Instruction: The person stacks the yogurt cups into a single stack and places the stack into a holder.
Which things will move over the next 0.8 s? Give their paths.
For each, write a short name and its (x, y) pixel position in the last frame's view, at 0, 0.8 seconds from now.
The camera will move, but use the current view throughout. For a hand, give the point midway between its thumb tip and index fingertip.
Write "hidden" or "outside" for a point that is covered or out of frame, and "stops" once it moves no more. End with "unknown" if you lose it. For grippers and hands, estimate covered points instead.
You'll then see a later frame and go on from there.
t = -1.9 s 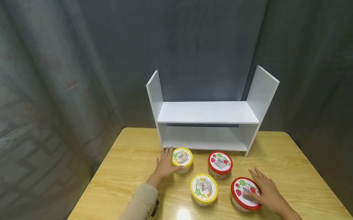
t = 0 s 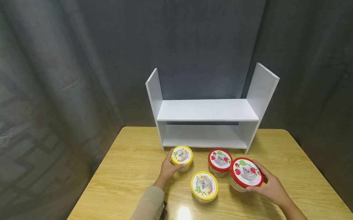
red-lidded yogurt cup: (245, 175) (220, 156)
right hand: (254, 174) (227, 155)

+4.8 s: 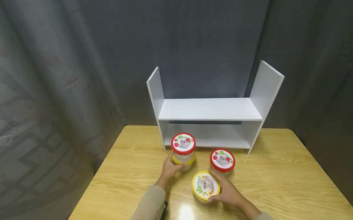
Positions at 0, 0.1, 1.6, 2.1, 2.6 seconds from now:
yellow-lidded yogurt cup: (206, 188) (206, 187) (205, 177) (204, 164) (203, 146)
right hand: (211, 186) (211, 187) (211, 178) (211, 164) (210, 145)

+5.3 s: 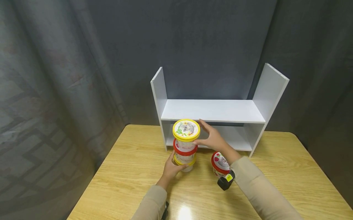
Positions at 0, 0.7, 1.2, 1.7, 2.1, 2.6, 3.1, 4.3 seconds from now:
red-lidded yogurt cup: (220, 164) (220, 164) (220, 164) (223, 163) (224, 163) (223, 163) (224, 157) (211, 114)
right hand: (198, 132) (214, 143) (223, 153) (228, 161) (230, 163) (229, 164) (231, 156) (220, 110)

